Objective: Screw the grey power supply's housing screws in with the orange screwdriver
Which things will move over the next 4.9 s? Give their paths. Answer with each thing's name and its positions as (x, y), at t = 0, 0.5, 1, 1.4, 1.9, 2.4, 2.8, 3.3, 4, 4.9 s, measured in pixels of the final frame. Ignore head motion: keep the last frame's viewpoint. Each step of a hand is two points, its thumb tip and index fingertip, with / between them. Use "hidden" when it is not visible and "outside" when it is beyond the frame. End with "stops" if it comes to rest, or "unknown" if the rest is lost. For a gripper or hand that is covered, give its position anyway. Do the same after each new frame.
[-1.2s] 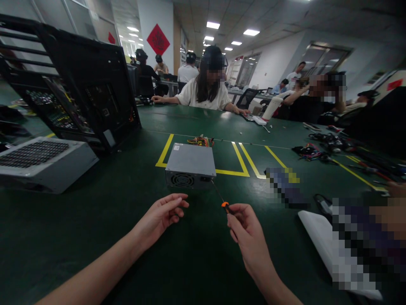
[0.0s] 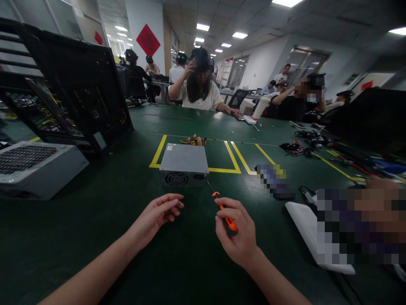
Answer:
orange and black screwdriver: (223, 209) (221, 213) (224, 213) (222, 215) (224, 215) (220, 220) (220, 222) (216, 223) (215, 221) (216, 218)
left hand: (178, 199)/(182, 196) (177, 199)/(182, 196) (175, 197)/(180, 194) (168, 194)/(171, 183) (173, 194)/(176, 174) (170, 194)/(175, 175) (169, 195)/(174, 176) (167, 195)/(173, 176) (168, 192)/(174, 174) (183, 188)/(190, 171)
right hand: (219, 219)/(218, 216) (217, 221)/(214, 216) (219, 219)/(220, 210) (219, 219)/(220, 211) (218, 219)/(220, 219) (213, 223)/(213, 217) (212, 224)/(211, 222) (206, 226)/(208, 217) (206, 226)/(205, 216) (209, 225)/(211, 218)

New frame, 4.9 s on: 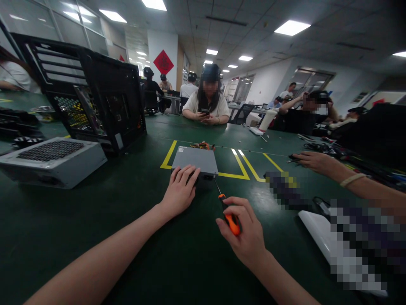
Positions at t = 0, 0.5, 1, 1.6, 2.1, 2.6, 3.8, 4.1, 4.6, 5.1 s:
orange and black screwdriver: (228, 212) (227, 212) (229, 213) (229, 211) (231, 212) (232, 205) (231, 198) stops
right hand: (221, 219)/(223, 212) (221, 219)/(220, 218) (221, 218)/(223, 208) (224, 217)/(222, 214) (225, 215)/(227, 206) (233, 214)/(233, 205) (233, 211)/(228, 204) (232, 210)/(229, 201) (235, 211)/(230, 200) (230, 210)/(228, 202)

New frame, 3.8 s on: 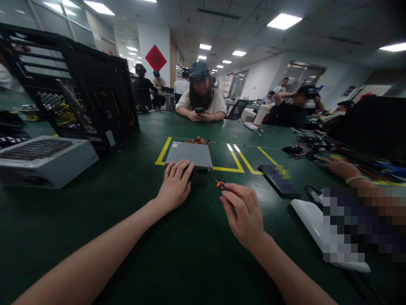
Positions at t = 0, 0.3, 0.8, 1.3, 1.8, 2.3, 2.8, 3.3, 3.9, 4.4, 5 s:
left hand: (188, 182)/(196, 164) (189, 181)/(196, 164) (189, 181)/(195, 164) (189, 181)/(195, 164) (189, 181)/(195, 164) (189, 181)/(195, 164) (189, 181)/(195, 164) (189, 181)/(195, 164) (189, 181)/(195, 164) (189, 181)/(196, 164) (192, 185)/(205, 175)

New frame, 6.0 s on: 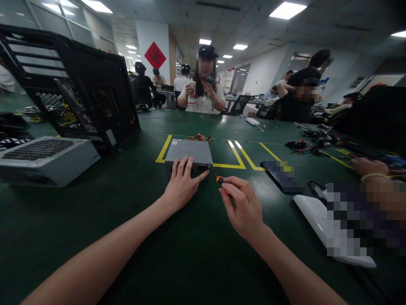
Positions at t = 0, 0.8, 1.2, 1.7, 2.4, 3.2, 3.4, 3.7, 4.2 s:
orange and black screwdriver: (221, 181) (229, 187) (233, 190) (215, 199) (212, 188) (215, 187) (215, 187) (214, 185) (222, 187)
left hand: (196, 181)/(209, 170) (197, 181)/(209, 169) (196, 181)/(208, 170) (206, 192)/(217, 186) (190, 178)/(194, 175) (192, 177)/(196, 170) stops
right hand: (224, 193)/(222, 184) (225, 193)/(219, 185) (231, 183)/(230, 179) (208, 219)/(206, 209) (217, 199)/(210, 192) (219, 198)/(213, 192) (219, 198)/(212, 192) (216, 199)/(212, 193) (224, 196)/(220, 192)

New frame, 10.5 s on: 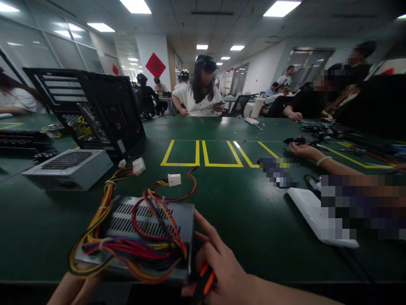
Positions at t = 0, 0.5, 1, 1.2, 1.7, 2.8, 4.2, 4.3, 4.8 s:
orange and black screwdriver: (203, 284) (252, 249) (240, 177) (235, 169) (230, 161) (233, 158) (244, 164) (242, 164) (236, 166)
grey power supply with coloured wires: (141, 237) (202, 208) (204, 179) (203, 175) (200, 168) (197, 158) stops
right hand: (184, 296)/(191, 270) (237, 236)/(236, 223) (230, 179)/(226, 172) (225, 171)/(221, 169) (220, 162)/(217, 164) (224, 154)/(220, 160) (236, 169)/(239, 167) (236, 170)/(237, 168) (232, 170)/(231, 169)

